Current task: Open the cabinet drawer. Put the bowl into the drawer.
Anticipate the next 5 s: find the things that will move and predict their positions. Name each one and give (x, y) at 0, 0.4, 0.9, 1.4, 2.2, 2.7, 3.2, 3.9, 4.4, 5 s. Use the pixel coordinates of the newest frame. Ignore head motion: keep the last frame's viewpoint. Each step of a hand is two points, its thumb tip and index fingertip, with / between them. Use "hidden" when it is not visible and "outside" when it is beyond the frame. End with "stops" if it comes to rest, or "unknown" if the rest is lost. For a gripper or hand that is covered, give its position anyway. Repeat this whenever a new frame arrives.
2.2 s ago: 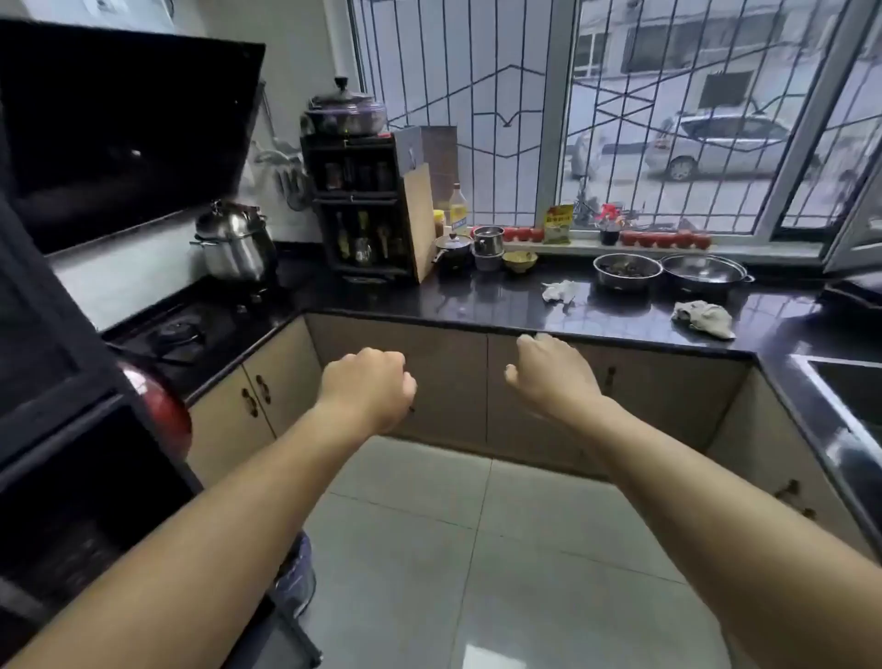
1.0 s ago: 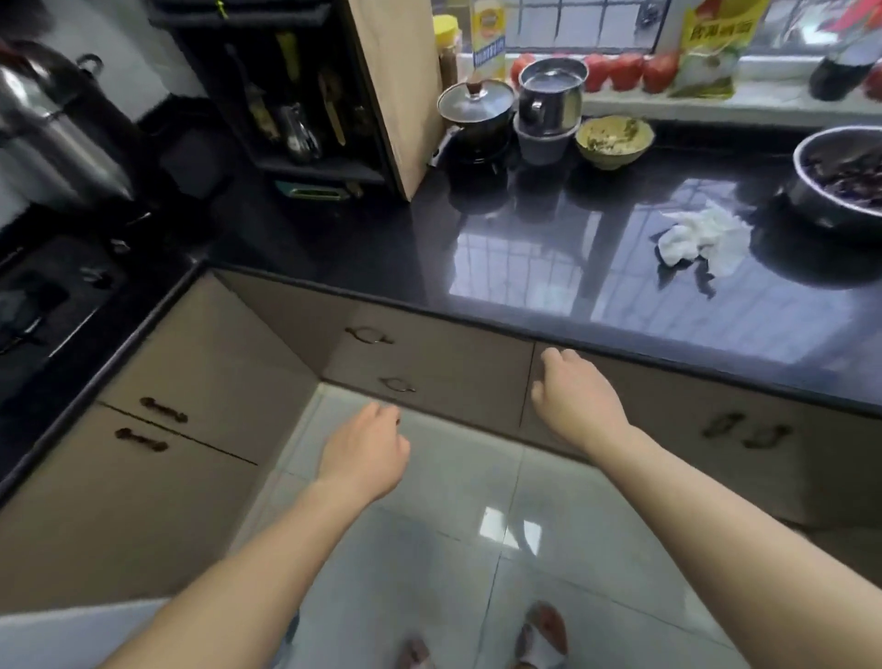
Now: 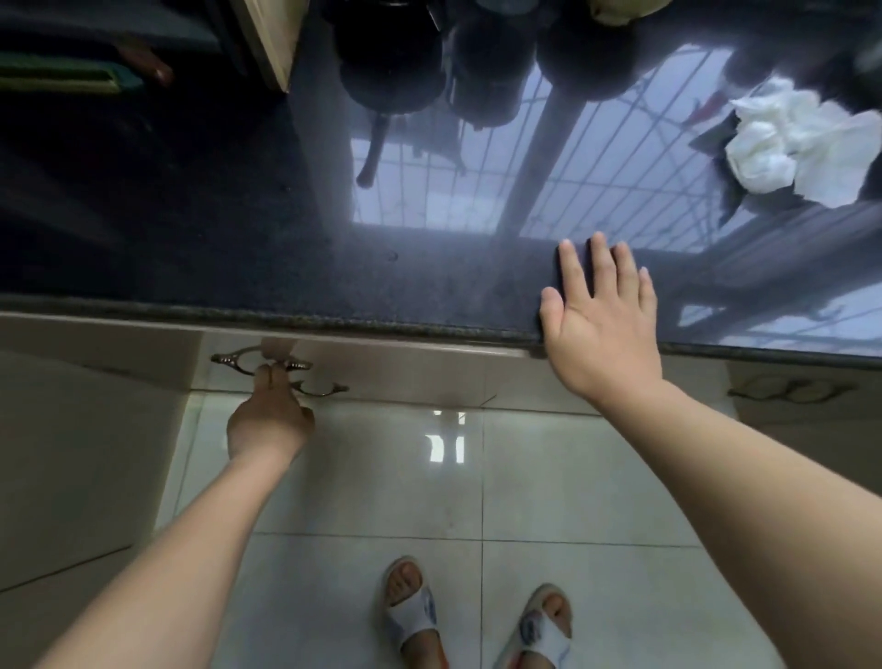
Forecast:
cabinet drawer with wire dish rack: (269, 353) (269, 379) (238, 433) (219, 475) (233, 477) (259, 458) stops
left hand: (296, 408)/(274, 370) (298, 457)/(268, 413) (261, 626)/(262, 515) outside/(231, 636) outside outside outside unknown
right hand: (552, 288)/(572, 242) (550, 290)/(569, 245) (523, 602)/(474, 527) outside/(488, 667) outside outside outside unknown

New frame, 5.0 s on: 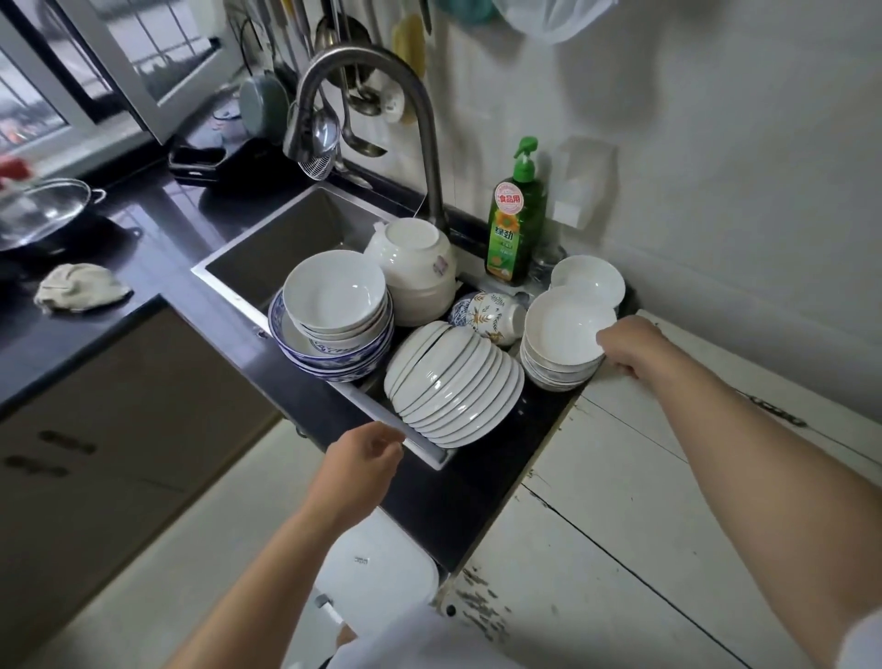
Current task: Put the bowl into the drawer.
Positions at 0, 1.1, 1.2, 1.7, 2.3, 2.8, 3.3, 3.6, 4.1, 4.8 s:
small white patterned bowl: (568, 328) (379, 489) (373, 489) (232, 578) outside outside outside outside outside outside
small white patterned bowl: hidden (568, 343) (568, 342) (364, 455) outside outside outside outside outside outside
left hand: (394, 445)/(407, 439) (362, 541)/(356, 499) (356, 540)/(351, 499) (210, 644)/(212, 590) outside outside outside outside outside outside
right hand: (612, 346)/(609, 355) (591, 376)/(596, 361) (594, 373)/(597, 359) (416, 466)/(413, 440) outside outside outside outside outside outside

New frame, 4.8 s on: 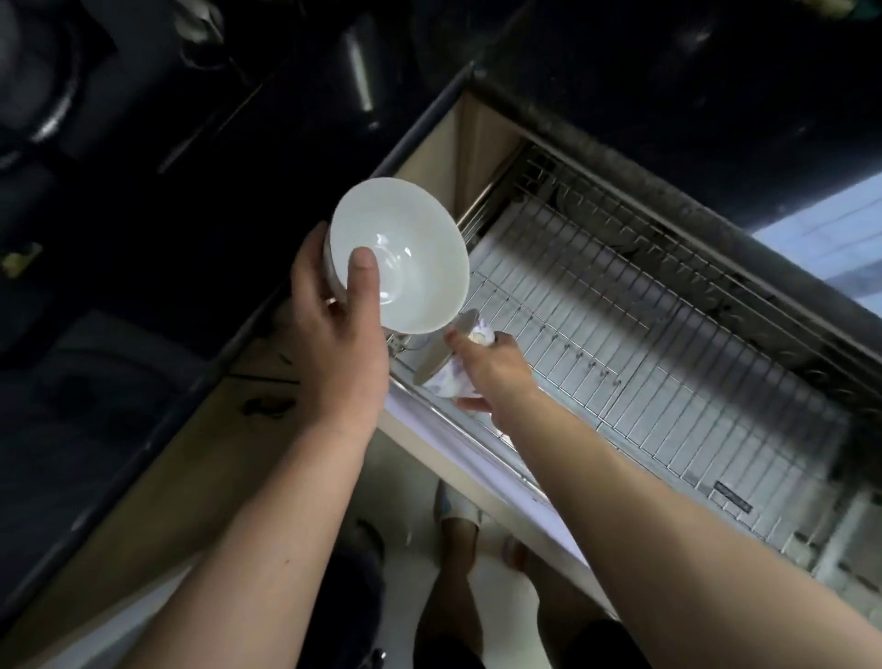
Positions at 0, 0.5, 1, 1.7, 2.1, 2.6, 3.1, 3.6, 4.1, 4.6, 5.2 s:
small white patterned bowl: (398, 255) (393, 259) (396, 261) (470, 357) (475, 377) (522, 358) (509, 366) (457, 369) (463, 368) (463, 368) hidden
small white patterned bowl: (452, 359) (439, 360) (419, 365) hidden hidden (440, 338) (440, 338) (440, 338) (440, 338) (440, 338) hidden
left hand: (361, 251)/(326, 223) (362, 257)/(329, 223) (365, 256)/(332, 223) (443, 394)/(451, 272) (447, 377)/(460, 287) (498, 393)/(488, 384) (378, 364)/(389, 331) (383, 366)/(398, 338) (390, 372)/(406, 345) (403, 368)/(448, 327) outside
right hand: (444, 329)/(473, 342) (431, 320)/(471, 338) (397, 333)/(467, 330) (505, 366)/(484, 287) (510, 417)/(476, 330) (563, 304)/(532, 349) (501, 347)/(516, 352) (439, 337)/(465, 363) (495, 347)/(517, 344) (604, 448)/(613, 404) outside

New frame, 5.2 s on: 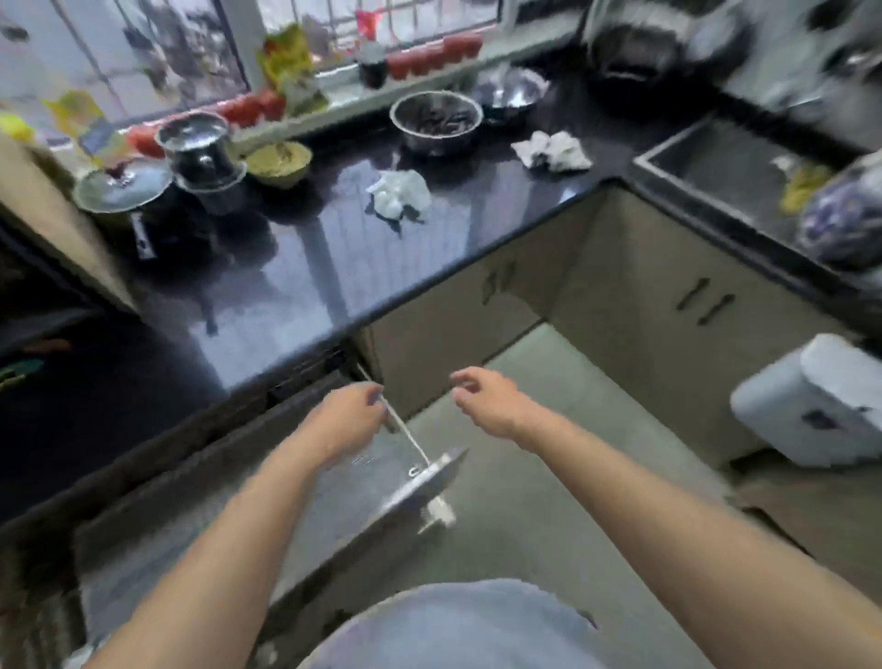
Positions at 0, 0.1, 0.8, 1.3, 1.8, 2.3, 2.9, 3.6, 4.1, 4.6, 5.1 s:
small white patterned bowl: hidden hidden outside outside outside outside outside outside outside outside (849, 486)
left hand: (373, 407)/(377, 395) (526, 366)/(523, 354) outside outside outside outside outside outside outside outside outside
right hand: (450, 392)/(448, 381) (603, 378)/(590, 383) outside outside outside outside outside outside outside outside outside

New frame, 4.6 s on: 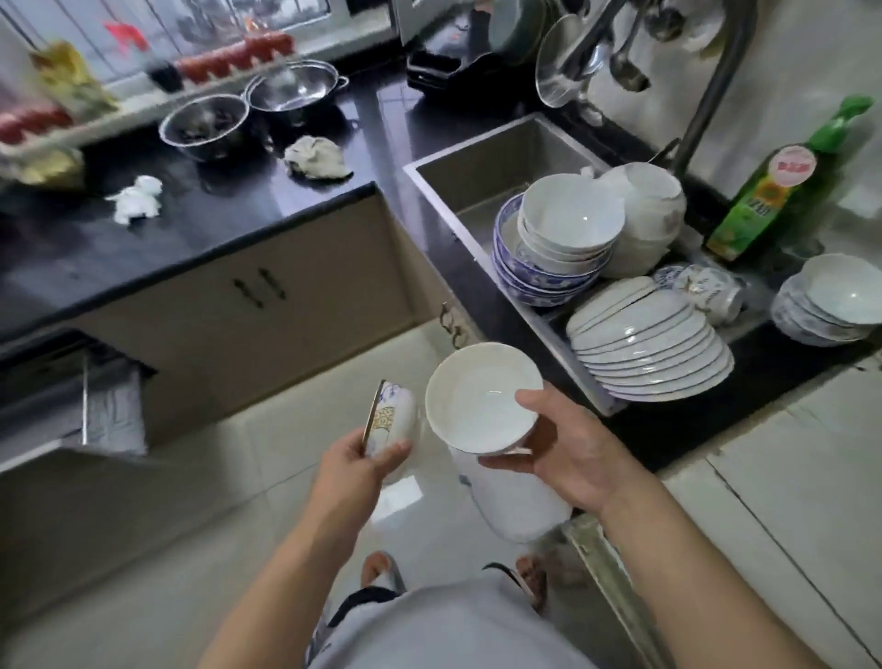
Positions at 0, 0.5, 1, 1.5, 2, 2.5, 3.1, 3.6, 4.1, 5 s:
small white patterned bowl: (391, 422) (14, 569) outside outside outside outside outside outside outside outside
small white patterned bowl: (484, 397) outside outside outside outside outside outside stops
left hand: (404, 447)/(405, 438) (22, 572)/(29, 563) outside outside outside outside outside outside outside outside
right hand: (504, 401)/(488, 383) (70, 556)/(81, 536) outside outside outside outside outside outside outside outside

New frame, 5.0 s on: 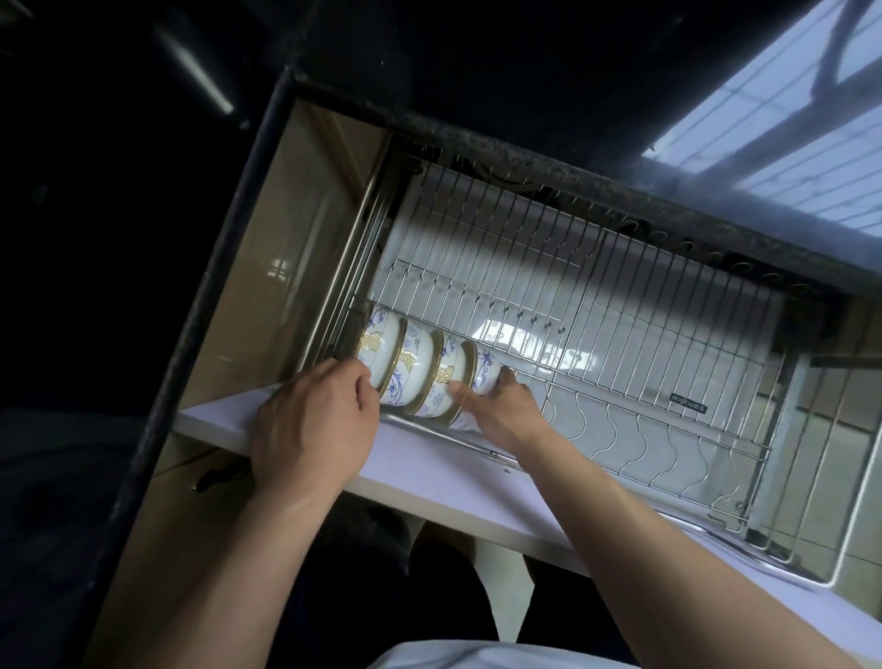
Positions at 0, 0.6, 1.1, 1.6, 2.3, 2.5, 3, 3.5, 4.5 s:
left hand: (359, 375)/(365, 381) (484, 449)/(490, 405) (609, 486)/(587, 446) unknown
right hand: (446, 379)/(479, 379) (674, 462)/(678, 444) outside outside unknown

